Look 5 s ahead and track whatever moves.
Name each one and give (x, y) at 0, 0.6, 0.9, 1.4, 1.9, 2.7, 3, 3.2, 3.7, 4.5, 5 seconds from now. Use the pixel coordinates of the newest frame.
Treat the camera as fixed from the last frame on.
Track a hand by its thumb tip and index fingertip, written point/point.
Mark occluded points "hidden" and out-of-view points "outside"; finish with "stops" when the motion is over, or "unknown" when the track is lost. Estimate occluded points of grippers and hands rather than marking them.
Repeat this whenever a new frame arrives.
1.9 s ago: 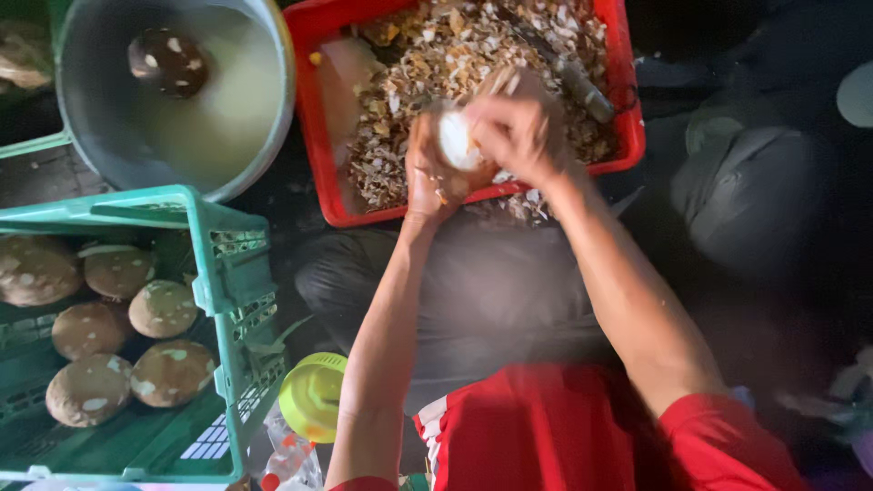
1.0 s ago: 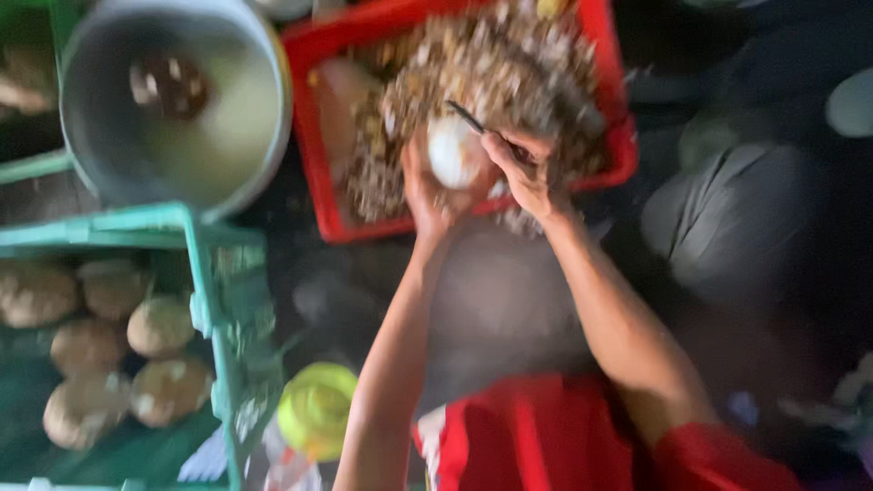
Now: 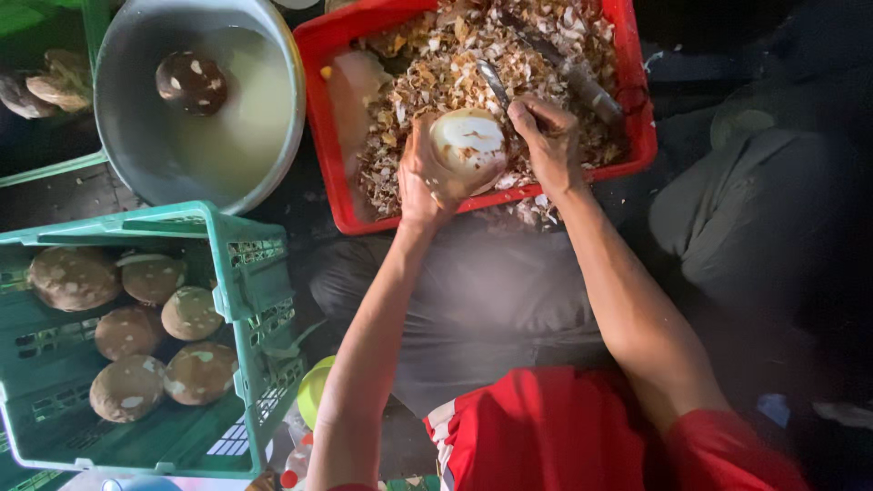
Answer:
small metal peeler: (502, 95) (428, 165) (433, 164) hidden hidden (456, 132) (489, 97) (509, 77) (453, 115) (488, 102) (505, 92)
left hand: (502, 166)/(441, 113) (495, 155)/(438, 120) (449, 157)/(461, 132) (477, 152)/(446, 122) (502, 163)/(437, 100) (496, 148)/(440, 117) (500, 154)/(441, 118) (492, 165)/(438, 111) (485, 159)/(458, 111) (487, 167)/(440, 99) (499, 176)/(442, 90)
right hand: (516, 110)/(511, 111) (450, 159)/(452, 142) (465, 155)/(466, 143) (504, 125)/(503, 135) (496, 120)/(498, 126) (491, 129)/(491, 125) (505, 117)/(501, 116) (519, 104)/(512, 110) (476, 107)/(469, 110) (492, 116)/(493, 123) (514, 116)/(508, 121)

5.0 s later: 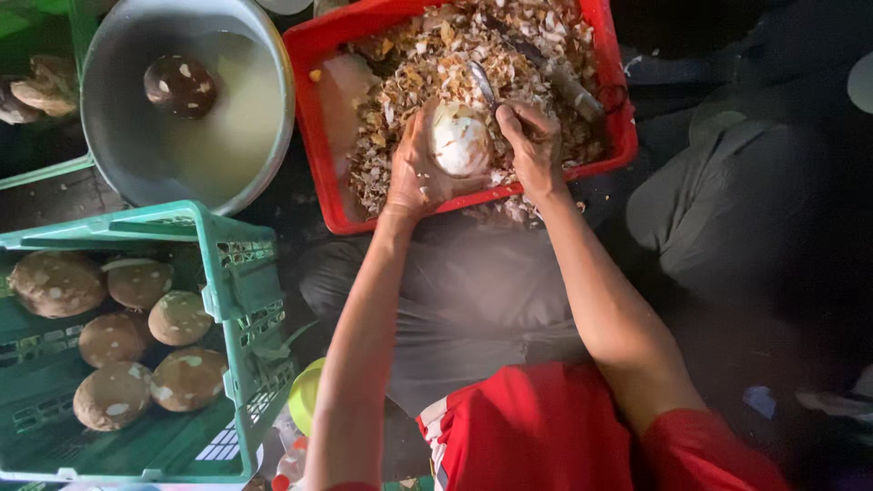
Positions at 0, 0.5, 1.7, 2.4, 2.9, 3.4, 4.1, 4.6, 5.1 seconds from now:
small metal peeler: (491, 95) hidden (478, 98) hidden hidden (475, 108) (424, 132) (480, 97) (464, 119)
left hand: (487, 176)/(430, 92) (487, 163)/(453, 109) (475, 185)/(422, 106) (473, 158)/(434, 112) (482, 166)/(434, 110) (486, 155)/(422, 112) (471, 152)/(422, 122) (480, 173)/(431, 103) (453, 163)/(432, 122)
right hand: (500, 118)/(494, 123) (459, 124)/(459, 119) (494, 113)/(492, 114) (460, 118)/(459, 113) (459, 135)/(463, 129) (479, 130)/(477, 128) (463, 133)/(464, 125) (492, 112)/(489, 108) (472, 130)/(471, 131)

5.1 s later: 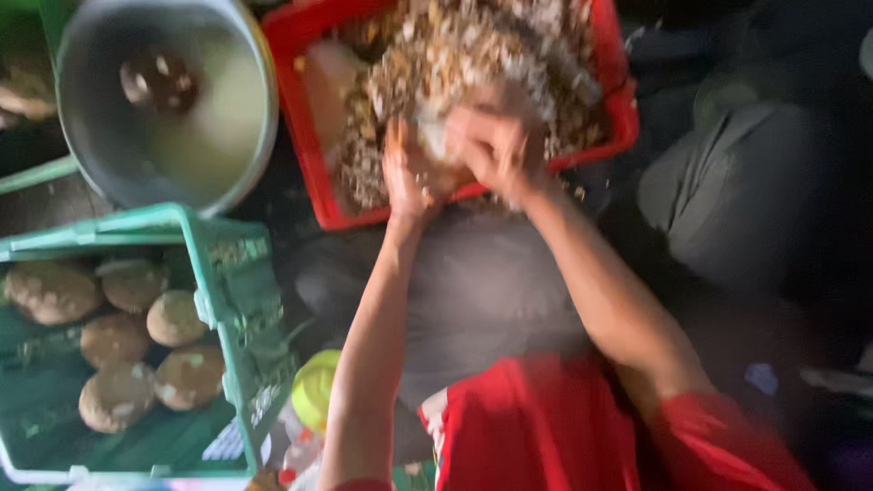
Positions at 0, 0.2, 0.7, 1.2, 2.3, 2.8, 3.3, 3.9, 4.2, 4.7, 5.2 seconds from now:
white peeled coconut: (439, 136) (446, 139) (455, 131) (454, 136) (462, 132) (456, 138) (451, 140) (454, 131) (454, 132) (451, 130) (444, 133)
small metal peeler: (458, 101) (450, 112) (463, 102) (476, 92) (482, 83) (481, 93) (441, 125) (469, 97) (475, 93) (450, 83) (489, 64)
left hand: (447, 149)/(424, 106) (439, 133)/(419, 104) (477, 153)/(422, 98) (477, 168)/(422, 95) (472, 152)/(416, 104) (490, 162)/(429, 96) (483, 165)/(426, 96) (467, 155)/(417, 97) (459, 155)/(405, 106) (475, 158)/(415, 98) (470, 170)/(407, 80)
right hand: (466, 114)/(465, 115) (465, 113)/(467, 112) (462, 113)/(461, 112) (488, 115)/(489, 109) (492, 102)/(492, 95) (499, 103)/(494, 103) (470, 115)/(471, 114) (477, 107)/(479, 105) (485, 114)/(484, 108) (459, 98)/(465, 89) (494, 82)/(493, 105)

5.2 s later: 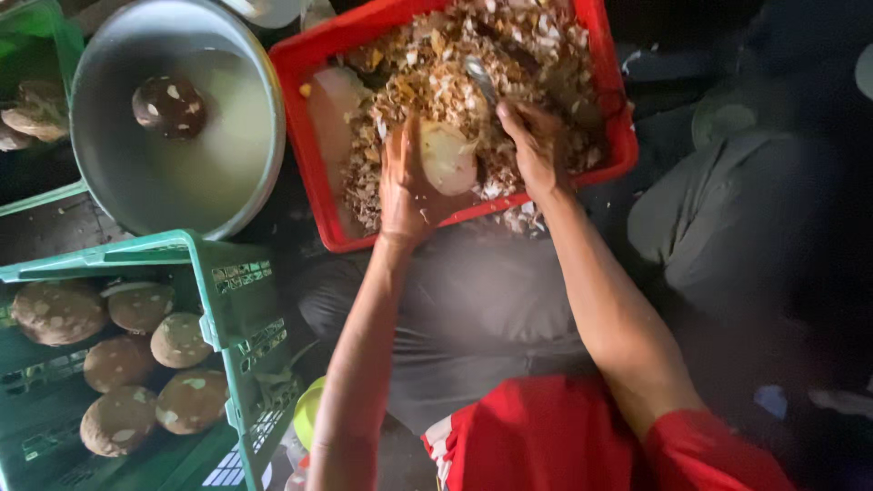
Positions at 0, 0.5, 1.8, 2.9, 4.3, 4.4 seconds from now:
small metal peeler: (490, 91) (456, 122) (484, 105) hidden (452, 116) (484, 117)
left hand: (472, 193)/(411, 108) (476, 176)/(426, 115) (473, 173)/(411, 113) (471, 182)/(424, 119) (477, 176)/(430, 118) (479, 181)/(425, 127)
right hand: (495, 109)/(494, 130) (470, 126)/(478, 125) (496, 112)/(495, 114) (458, 124)/(465, 136) (470, 120)/(471, 115) (466, 131)/(468, 124)

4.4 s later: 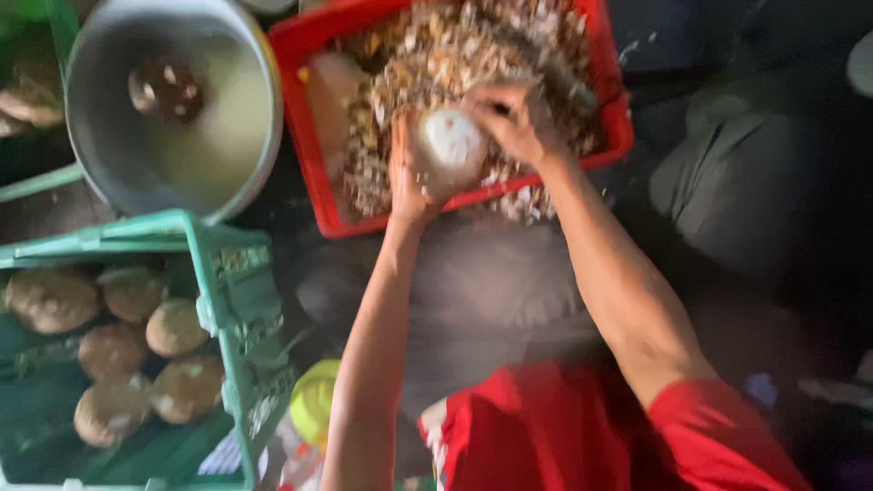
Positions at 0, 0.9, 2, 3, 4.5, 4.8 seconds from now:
white peeled coconut: (452, 143) (427, 146) (443, 147) (424, 152) (452, 148) (450, 144)
small metal peeler: (480, 106) (509, 59) (470, 104) (498, 140) stops
large knife with pale handle: (550, 67) (550, 67) (550, 67) (538, 62) (533, 50) (520, 38)
left hand: (475, 170)/(422, 116) (449, 172)/(409, 119) (470, 168)/(417, 116) (448, 181)/(400, 118) (483, 169)/(420, 113) (494, 164)/(413, 115)
right hand: (462, 121)/(464, 114) (521, 83)/(505, 86) (449, 118)/(443, 105) (544, 85)/(552, 64) (526, 64)/(534, 59) (523, 70)/(530, 70)

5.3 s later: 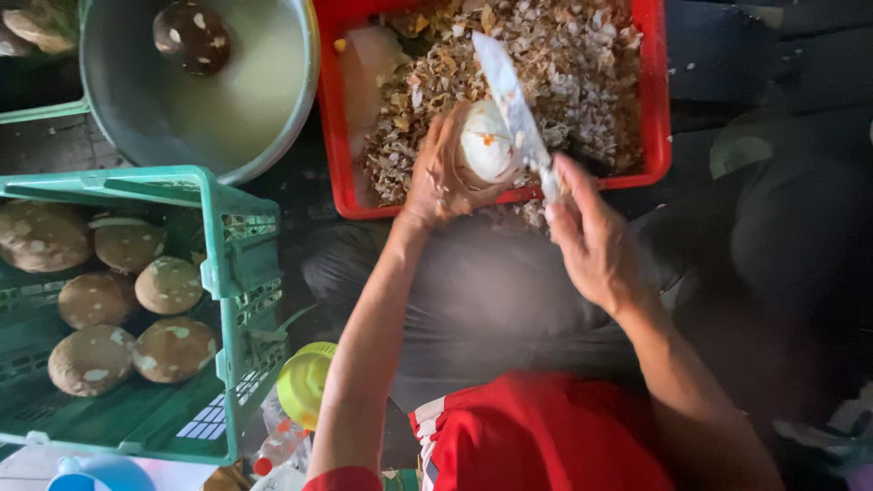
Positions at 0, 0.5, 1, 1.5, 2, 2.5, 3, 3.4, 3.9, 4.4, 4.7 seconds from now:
white peeled coconut: (488, 140) (487, 139) (490, 141) (492, 142) (498, 164) (498, 164) (486, 138) stops
large knife with pale handle: (525, 134) (520, 150) (520, 145) (521, 155) (526, 164) (517, 166) (522, 162) (520, 172) (508, 165) (618, 70) (569, 81)
left hand: (508, 184)/(466, 97) (507, 177)/(443, 99) (500, 187)/(451, 102) (500, 185)/(451, 110) (554, 87)/(551, 3) (592, 77)/(588, 9) (506, 134)/(432, 107) (511, 143)/(453, 114) (469, 146)/(442, 112) (484, 149)/(433, 108) (489, 148)/(451, 111)
right hand: (554, 205)/(561, 157) (550, 221)/(556, 175) (549, 219)/(554, 172) (547, 227)/(551, 179) (532, 209)/(537, 158) (527, 214)/(534, 164) (524, 220)/(537, 177) (521, 224)/(533, 186) (538, 201)/(530, 207) (646, 123)/(651, 93) (513, 180)/(503, 93)

